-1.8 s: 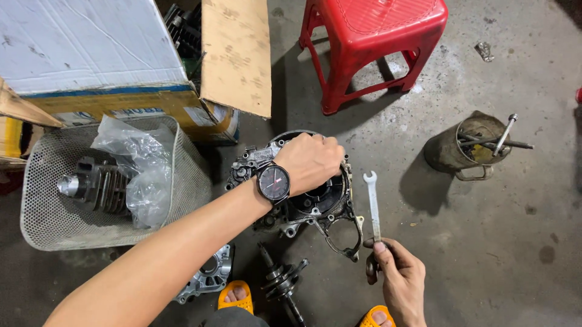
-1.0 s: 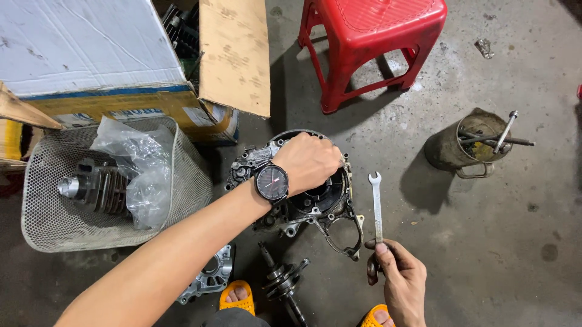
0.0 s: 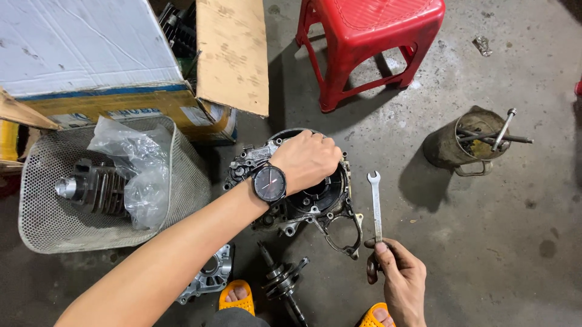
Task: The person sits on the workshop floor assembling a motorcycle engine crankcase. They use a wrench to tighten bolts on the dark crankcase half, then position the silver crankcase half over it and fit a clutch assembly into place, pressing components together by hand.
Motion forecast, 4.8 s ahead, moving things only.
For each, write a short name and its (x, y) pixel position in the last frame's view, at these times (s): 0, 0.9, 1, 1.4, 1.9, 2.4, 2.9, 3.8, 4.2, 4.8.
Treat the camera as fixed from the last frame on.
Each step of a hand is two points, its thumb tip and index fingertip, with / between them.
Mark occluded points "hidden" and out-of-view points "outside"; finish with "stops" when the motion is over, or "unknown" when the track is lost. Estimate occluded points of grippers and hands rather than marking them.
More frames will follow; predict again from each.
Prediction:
silver wrenches: (376, 213) (379, 214) (378, 214) (379, 214) (399, 208) (358, 182) (382, 199) (382, 206) (367, 212) (371, 223)
long thin metal stud bolt: hidden hidden hidden hidden hidden (260, 213) (255, 230) hidden hidden hidden
left hand: (327, 159)/(322, 157) (326, 158)/(325, 164) (327, 157)/(327, 158) (331, 161)/(321, 157) (335, 140)/(315, 145) (237, 220)/(241, 227) (234, 237)/(239, 242) (346, 218)/(348, 200) (342, 225)/(346, 211) (211, 209)/(211, 198)
right hand: (379, 245)/(369, 246) (380, 245)/(370, 245) (381, 244)/(370, 245) (380, 244)/(370, 244) (410, 244)/(410, 232) (371, 188)/(369, 179) (371, 194)/(371, 188) (377, 206)/(379, 206) (365, 213)/(372, 212) (384, 232)/(389, 221)

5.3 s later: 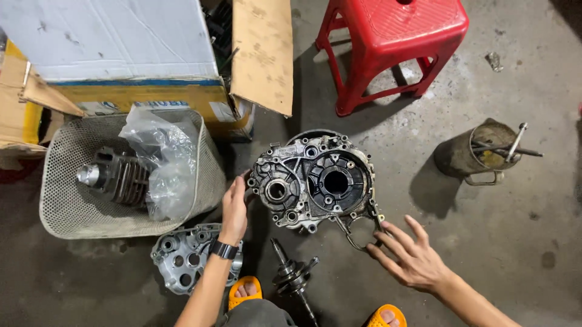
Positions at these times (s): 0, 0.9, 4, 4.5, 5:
dark crankcase half: (314, 185) (329, 118) (395, 133) stops
silver crankcase half: (193, 259) (193, 259) (208, 242) (187, 246) (208, 207)
left hand: (239, 179)/(252, 172) (254, 230)/(255, 220) unknown
right hand: (384, 262)/(367, 246) (371, 94)/(383, 69) (247, 239)/(250, 235) (219, 260)/(218, 245) (297, 192)/(298, 183)

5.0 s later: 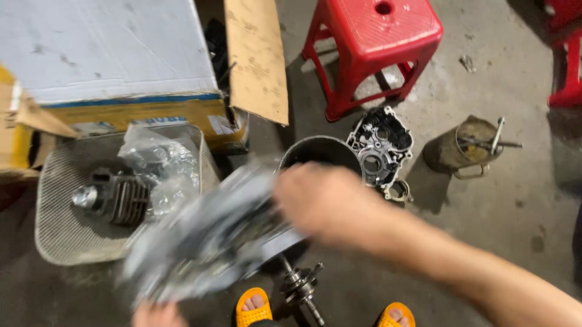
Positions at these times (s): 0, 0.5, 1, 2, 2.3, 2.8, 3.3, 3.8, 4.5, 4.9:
silver crankcase half: (214, 234) (307, 192) (309, 188) (304, 178) stops
crankshaft with connecting rod: (300, 285) (300, 285) (300, 285) (300, 285) (296, 290) (330, 274) (324, 274) (347, 185) (346, 178) (343, 178)
left hand: (180, 316)/(184, 296) (235, 196)/(254, 196) (247, 197)/(259, 197) (249, 250)/(244, 251) (243, 255)/(241, 254) (255, 286)/(251, 271) (225, 246)/(310, 195) (282, 127)/(326, 144) (339, 163)/(338, 146) (351, 168)/(348, 157)
right hand: (299, 211)/(299, 202) (352, 161)/(359, 157) (353, 165)/(361, 158) (323, 278)/(314, 267) (324, 286)/(320, 276) (329, 307)/(341, 303) (385, 286)/(405, 268) (408, 159)/(417, 138) (411, 177)/(409, 151) (393, 184)/(390, 171)

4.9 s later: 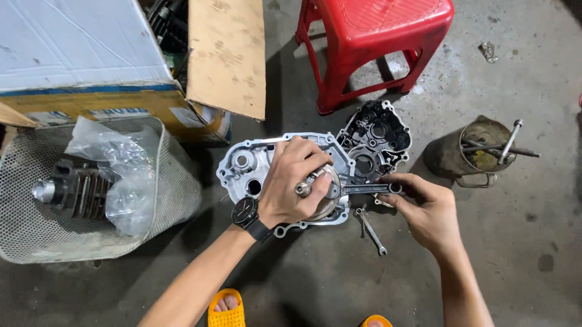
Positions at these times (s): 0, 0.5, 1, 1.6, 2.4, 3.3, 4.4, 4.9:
crankshaft with connecting rod: (316, 191) (321, 191) (322, 192) (320, 194) (322, 192) (322, 196) (356, 225) (356, 225)
left hand: (326, 181)/(327, 165) (331, 184)/(330, 167) (332, 185)/(332, 168) (325, 186)/(329, 169) (322, 185)/(326, 169) (309, 230)/(291, 187) unknown
right hand: (387, 196)/(386, 179) (379, 198)/(381, 182) (379, 197)/(382, 182) (376, 197)/(378, 183) (378, 197)/(379, 183) (390, 207)/(393, 187) unknown

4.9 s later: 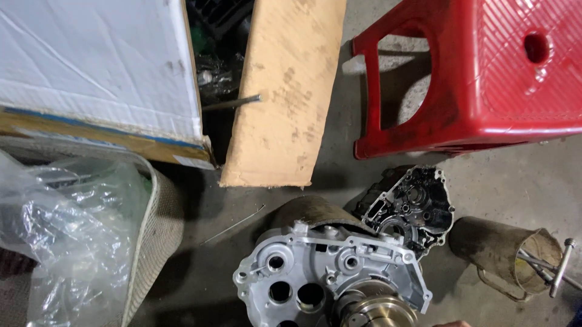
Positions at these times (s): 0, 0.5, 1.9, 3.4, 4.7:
crankshaft with connecting rod: (377, 311) (387, 325) (372, 297) (368, 283) (369, 303)

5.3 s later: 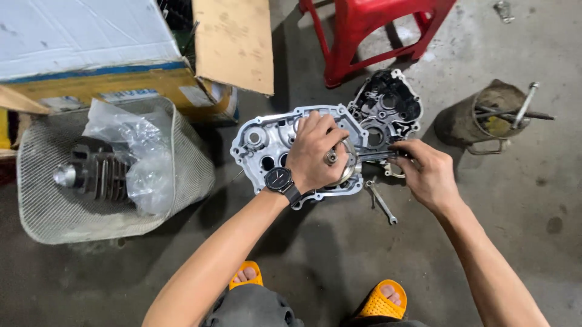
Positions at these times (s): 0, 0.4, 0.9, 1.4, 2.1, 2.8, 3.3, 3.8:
left hand: (339, 149)/(344, 139) (337, 147)/(341, 135) (339, 150)/(344, 132) (342, 145)/(351, 132) (340, 147)/(349, 136) (341, 150)/(345, 135) (288, 166)/(287, 140) (328, 194)/(307, 147)
right hand: (395, 158)/(395, 144) (389, 159)/(392, 141) (436, 123)/(399, 78) (385, 109)/(418, 70) (379, 153)/(382, 153) (382, 114)/(376, 79) (407, 166)/(407, 148) (398, 157)/(402, 141)

